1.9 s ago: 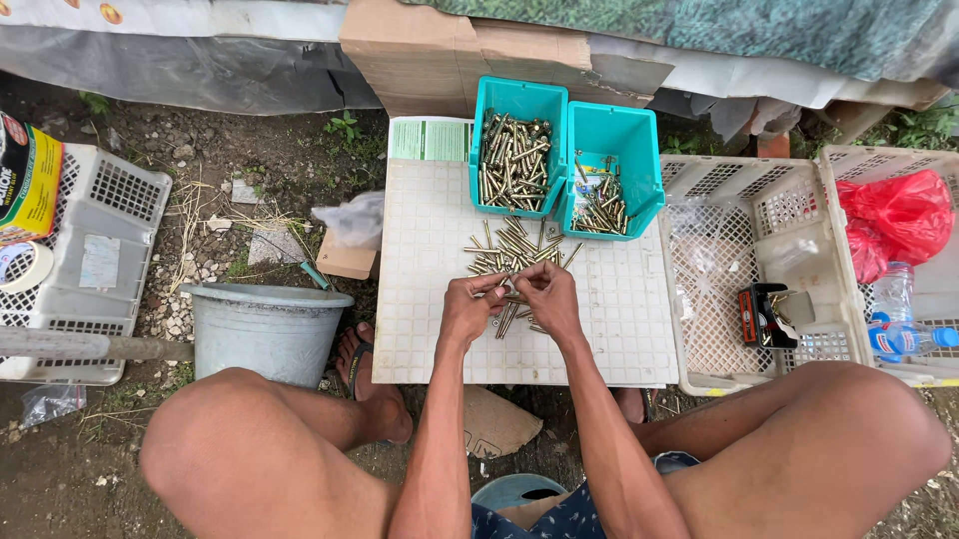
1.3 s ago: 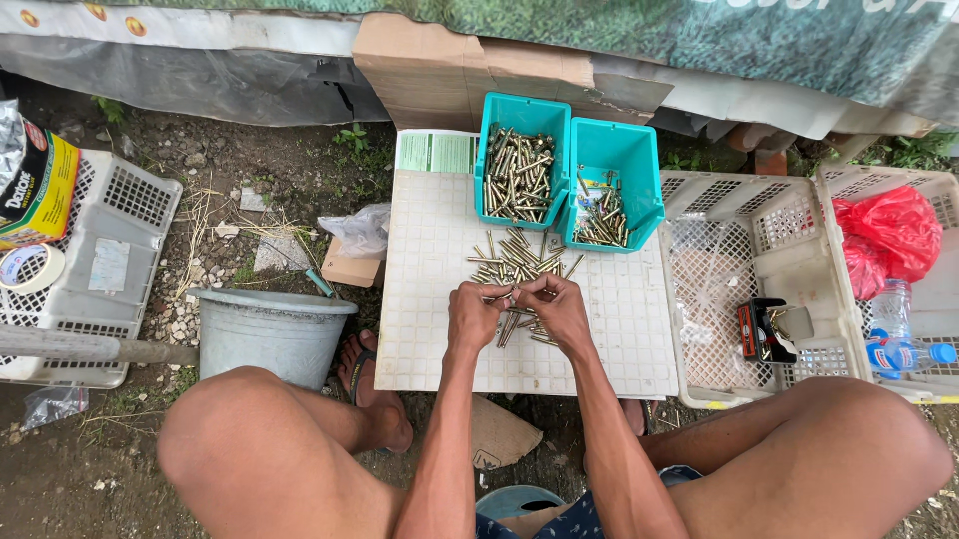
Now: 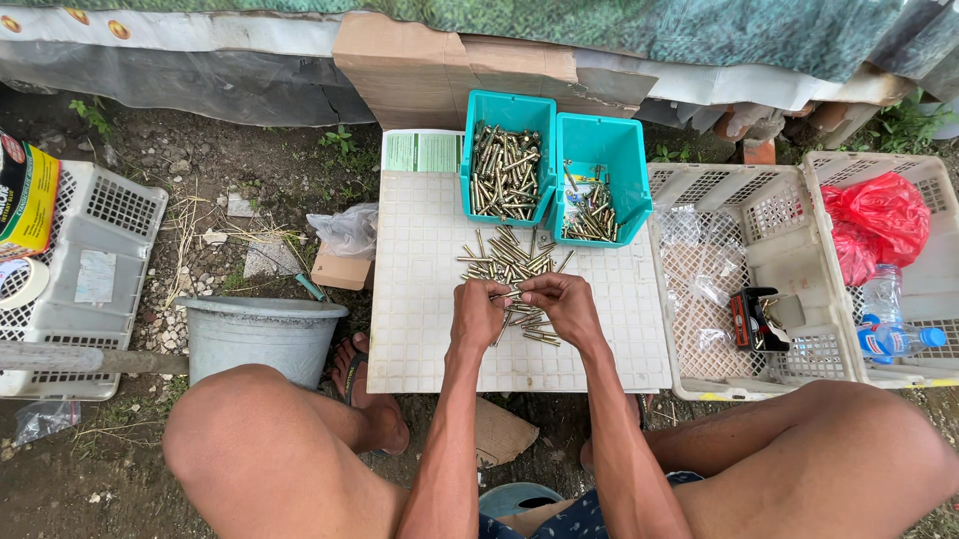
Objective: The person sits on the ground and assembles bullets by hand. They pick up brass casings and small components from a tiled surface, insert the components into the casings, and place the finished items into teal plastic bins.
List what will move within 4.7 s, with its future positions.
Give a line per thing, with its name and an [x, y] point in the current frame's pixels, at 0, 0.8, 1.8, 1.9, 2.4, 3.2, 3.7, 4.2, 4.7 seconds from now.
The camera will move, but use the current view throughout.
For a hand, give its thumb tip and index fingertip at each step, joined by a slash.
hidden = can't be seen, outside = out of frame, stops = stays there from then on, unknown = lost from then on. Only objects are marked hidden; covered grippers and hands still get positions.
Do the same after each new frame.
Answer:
brass sleeve anchor bolt: [509, 295] [513, 295] [517, 292] [514, 290] [523, 276] [531, 274] [533, 273] [530, 273] [523, 283]
left hand: [506, 302]/[510, 292] [510, 302]/[516, 292] [498, 296]/[505, 292] [503, 289]/[508, 294] [512, 275]/[511, 273] [516, 265]/[518, 268] [519, 263]/[521, 267] [517, 261]/[518, 263] [506, 269]/[509, 266]
right hand: [519, 297]/[519, 284] [525, 294]/[522, 285] [535, 291]/[531, 277] [538, 289]/[533, 274] [552, 269]/[540, 260] [550, 275]/[541, 282] [556, 269]/[541, 292] [550, 273]/[541, 281] [539, 270]/[537, 297]

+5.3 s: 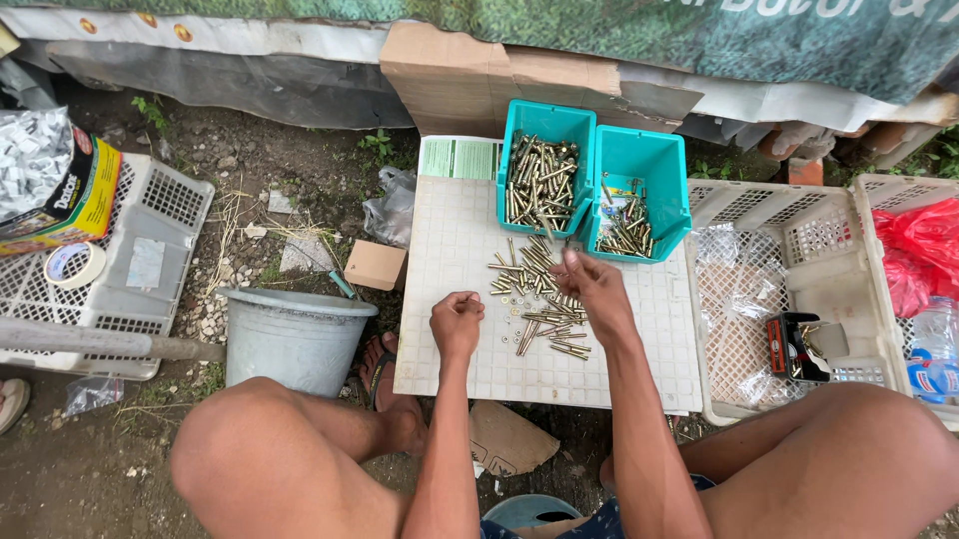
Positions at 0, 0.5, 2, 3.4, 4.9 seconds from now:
brass sleeve anchor bolt: [566, 266] [544, 137] hidden hidden hidden
brass anchor bolt: hidden hidden [521, 312] hidden [495, 289]
left hand: [476, 299]/[478, 298] [477, 299]/[480, 303] [470, 277]/[468, 271] [476, 290]/[480, 290] [481, 273]/[482, 267]
right hand: [565, 250]/[563, 255] [548, 289]/[540, 276] [531, 312]/[532, 317] [514, 282]/[520, 278] [515, 310]/[516, 308]

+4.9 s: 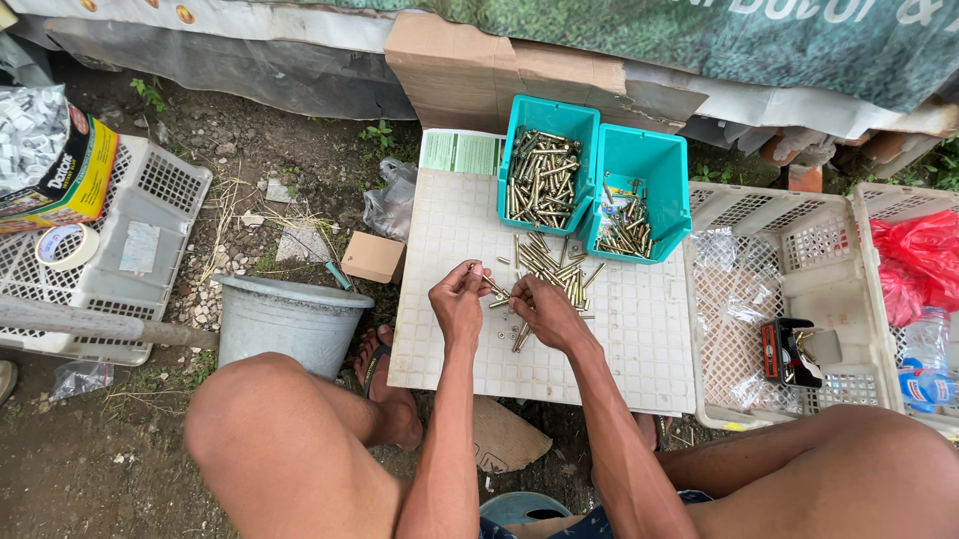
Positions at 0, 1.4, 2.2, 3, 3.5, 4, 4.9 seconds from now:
brass anchor bolt: [493, 284] [468, 288] [473, 293] [487, 292] [495, 283] [483, 278] [493, 278]
left hand: [480, 268]/[481, 262] [464, 280]/[454, 272] [471, 284]/[461, 278] [474, 280]/[465, 274] [499, 275]/[487, 266] [488, 279]/[472, 260] [498, 275]/[480, 258]
right hand: [512, 306]/[513, 304] [512, 287]/[484, 273] [532, 306]/[526, 301] [510, 305]/[509, 291] [504, 294]/[508, 287] [537, 303]/[535, 299] [509, 289]/[511, 288]

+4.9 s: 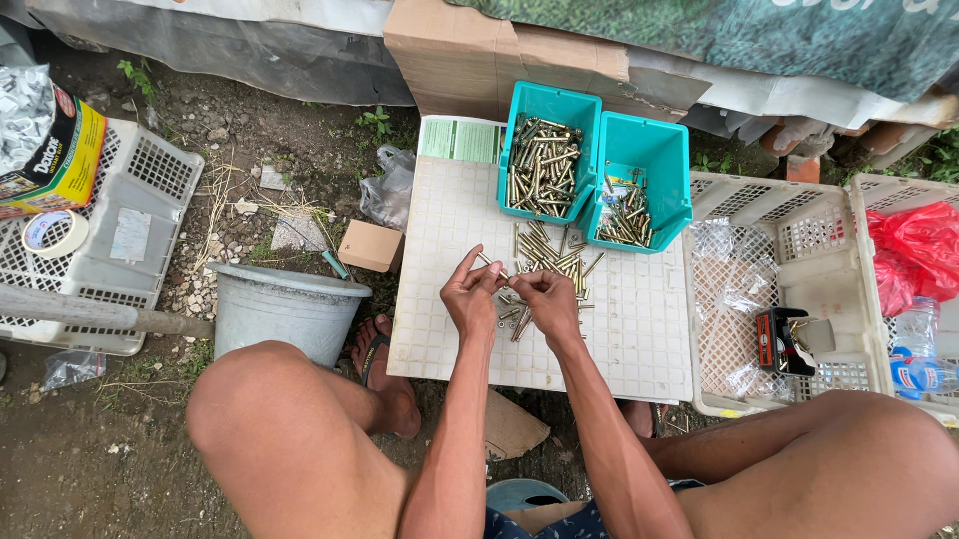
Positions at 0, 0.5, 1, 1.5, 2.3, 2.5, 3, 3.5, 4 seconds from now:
brass anchor bolt: [493, 268] [493, 264] [485, 260] [470, 260] [486, 262] [487, 263] [493, 264] stops
left hand: [499, 265]/[480, 248] [499, 263]/[479, 247] [496, 267]/[467, 242] [486, 266]/[457, 247] [490, 261]/[469, 247] [492, 261]/[471, 246] [496, 261]/[477, 246] [500, 263]/[483, 246] [502, 262]/[485, 245]

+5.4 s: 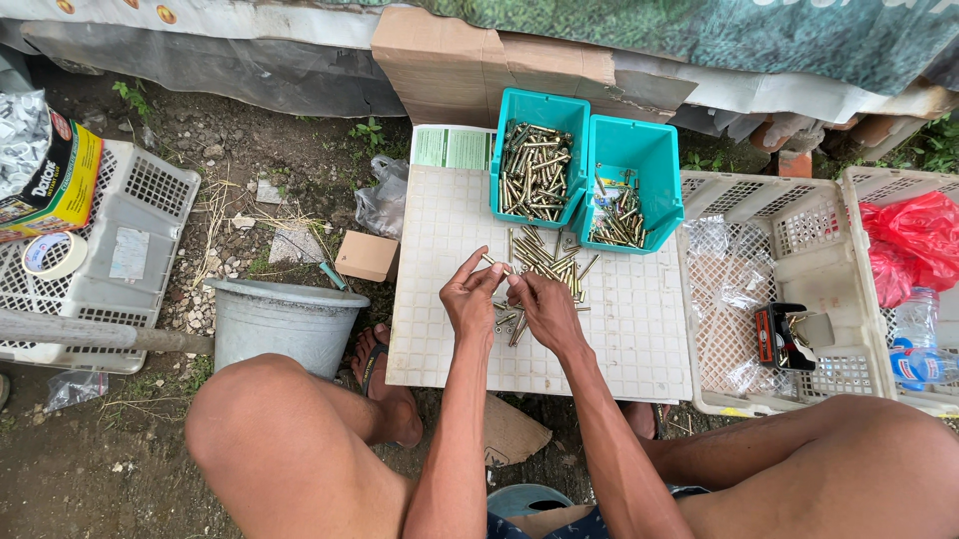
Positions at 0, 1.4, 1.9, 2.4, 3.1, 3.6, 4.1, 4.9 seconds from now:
brass anchor bolt: [498, 265] [473, 284] [456, 286] [458, 289] [514, 292] [506, 280] [503, 279] [522, 282]
left hand: [501, 266]/[483, 248] [459, 267]/[439, 266] [456, 273]/[447, 269] [468, 287]/[469, 283] [520, 293]/[509, 293] [504, 292]/[502, 290] [504, 287]/[507, 276] [524, 286]/[526, 280]
right hand: [511, 277]/[511, 297] [519, 293]/[520, 306] [520, 260]/[517, 264] [487, 293]/[479, 283] [564, 288]/[563, 281] [574, 289]/[564, 278] [530, 310]/[523, 301] [535, 289]/[536, 283]

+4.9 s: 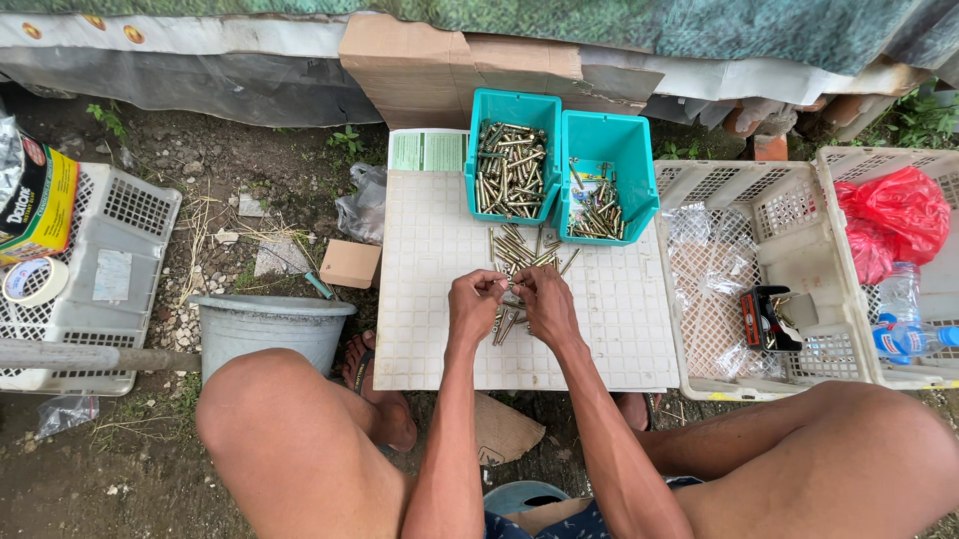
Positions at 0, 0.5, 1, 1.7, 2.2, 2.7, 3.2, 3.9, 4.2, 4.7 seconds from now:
brass anchor bolt: [502, 281] [505, 287] [519, 292] [512, 293] [500, 287] [509, 280] [494, 295] [493, 305] [495, 306] [499, 290]
left hand: [504, 285]/[506, 279] [507, 282]/[504, 278] [528, 280]/[528, 283] [525, 299]/[526, 300] [515, 292]/[515, 280] [511, 277]/[515, 267] [501, 280]/[499, 275] [497, 287]/[497, 285] stops
right hand: [515, 287]/[516, 282] [512, 298]/[506, 266] [536, 270]/[528, 261] [506, 271]/[508, 256] [516, 276]/[521, 265] [515, 277]/[524, 268] [522, 292]/[519, 286] [515, 303]/[514, 296] [514, 304]/[513, 296] [507, 290]/[510, 283]

